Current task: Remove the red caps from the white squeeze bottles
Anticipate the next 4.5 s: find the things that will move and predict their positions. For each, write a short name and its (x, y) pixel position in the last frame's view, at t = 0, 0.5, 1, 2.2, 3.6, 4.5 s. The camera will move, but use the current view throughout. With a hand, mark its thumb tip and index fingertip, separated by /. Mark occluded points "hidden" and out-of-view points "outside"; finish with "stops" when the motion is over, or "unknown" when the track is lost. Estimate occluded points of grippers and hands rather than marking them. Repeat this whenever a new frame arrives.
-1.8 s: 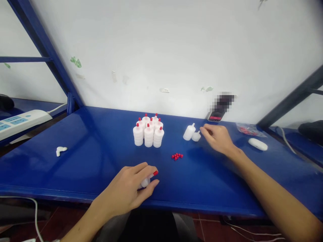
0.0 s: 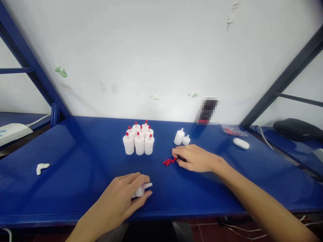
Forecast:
stack of white nozzle lids: (139, 191) (141, 193) (135, 193) (141, 192) (147, 187) (142, 185)
white nozzle lid: (143, 188) (144, 191) (168, 161) (186, 143) (186, 143) hidden
left hand: (149, 191)/(150, 184) (152, 201)/(150, 187) (152, 203)/(150, 182) (146, 191)/(150, 193) (151, 196)/(155, 183) (148, 191)/(152, 181)
right hand: (180, 160)/(180, 161) (163, 172)/(164, 165) (175, 162)/(175, 164) (159, 186)/(165, 189) (155, 184)/(156, 185) (174, 157)/(177, 159)

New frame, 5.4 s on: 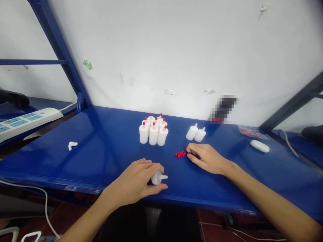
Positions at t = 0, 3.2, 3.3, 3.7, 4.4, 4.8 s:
stack of white nozzle lids: (163, 136) (162, 137) (162, 136) (162, 155) (157, 165) (150, 168)
white nozzle lid: hidden hidden hidden hidden (161, 165) (154, 166)
right hand: (189, 155)/(191, 157) (167, 132)/(165, 126) (166, 130)/(164, 129) (165, 147)/(166, 149) (179, 153)/(189, 163) (194, 154)/(197, 155)

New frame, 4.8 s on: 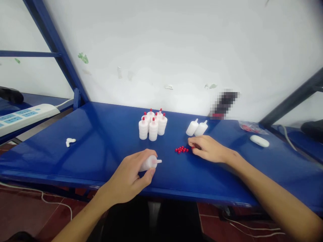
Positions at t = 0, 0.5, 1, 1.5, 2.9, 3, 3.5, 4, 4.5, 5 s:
stack of white nozzle lids: (150, 163) (152, 163) (157, 164) (152, 164) (154, 168) (154, 168) (153, 167) (153, 166) (153, 173) (155, 169)
white nozzle lid: (154, 161) (156, 162) (162, 163) (188, 135) (185, 136) stops
left hand: (153, 167)/(157, 162) (156, 168)/(159, 162) (162, 172)/(164, 159) (160, 168)/(164, 157) (162, 172)/(164, 162) (163, 173)/(164, 163) (162, 171)/(165, 161) (163, 171)/(165, 158) (157, 171)/(159, 174) (161, 170)/(165, 162)
right hand: (194, 149)/(198, 150) (190, 152)/(193, 153) (168, 167)/(172, 170) (193, 134)/(196, 142) (188, 135)/(188, 134) (189, 135)/(187, 132) (186, 136)/(185, 135) (182, 147)/(179, 146) (165, 172)/(173, 178) (187, 151)/(196, 155)

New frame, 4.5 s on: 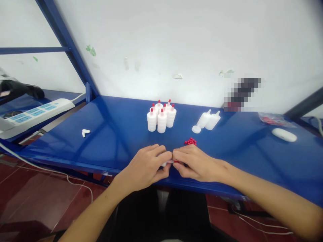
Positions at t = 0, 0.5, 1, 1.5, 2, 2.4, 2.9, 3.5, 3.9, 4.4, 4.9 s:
stack of white nozzle lids: (163, 163) (164, 160) (164, 157) (162, 153) (164, 158) (165, 161) (165, 161) (165, 159) (165, 159) (163, 156) (165, 159)
left hand: (167, 162)/(168, 164) (171, 161)/(175, 153) (171, 163)/(174, 150) (167, 154)/(167, 154) (174, 165)/(171, 155) (173, 167)/(171, 163) (172, 165)/(173, 160) (173, 165)/(172, 157) (174, 165)/(171, 159) (166, 155)/(165, 163) (176, 168)/(175, 153)
right hand: (175, 162)/(183, 169) (198, 143)/(207, 147) (180, 156)/(179, 156) (209, 121)/(209, 127) (191, 134)/(191, 135) (173, 163)/(179, 160) (196, 135)/(200, 143) (201, 140)/(199, 142) (178, 155)/(177, 152) (215, 118)/(217, 126) (200, 125)/(200, 132)

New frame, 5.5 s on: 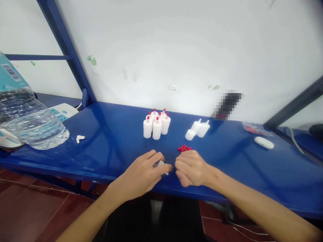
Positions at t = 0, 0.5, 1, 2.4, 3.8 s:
left hand: (161, 170)/(168, 173) (168, 172)/(164, 171) (167, 171)/(164, 171) (166, 166)/(167, 157) (166, 170)/(171, 167)
right hand: (177, 168)/(185, 177) (195, 150)/(200, 153) (196, 151)/(200, 154) (176, 153)/(179, 150) (197, 151)/(199, 153)

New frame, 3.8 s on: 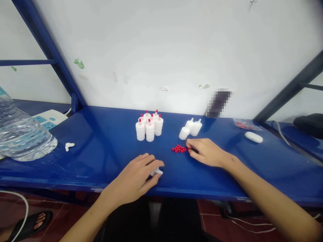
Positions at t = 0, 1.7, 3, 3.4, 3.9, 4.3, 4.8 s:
stack of white nozzle lids: (150, 131) (150, 148) (146, 163) (148, 172) (152, 174) (147, 162) (143, 161)
white nozzle lid: hidden hidden hidden hidden (156, 172) (150, 159) (146, 157)
small red cap: hidden hidden (153, 156) (159, 166) (173, 160) (182, 155) (191, 151)
left hand: (160, 173)/(165, 169) (152, 147)/(147, 146) (154, 163)/(153, 163) (154, 171)/(153, 173) (156, 172)/(162, 170) (154, 163)/(156, 160) (151, 160)/(153, 159)
right hand: (191, 150)/(193, 152) (222, 113)/(222, 119) (223, 111)/(222, 118) (152, 175)/(159, 167) (171, 157)/(177, 163) (198, 149)/(201, 152) (190, 152)/(190, 151)

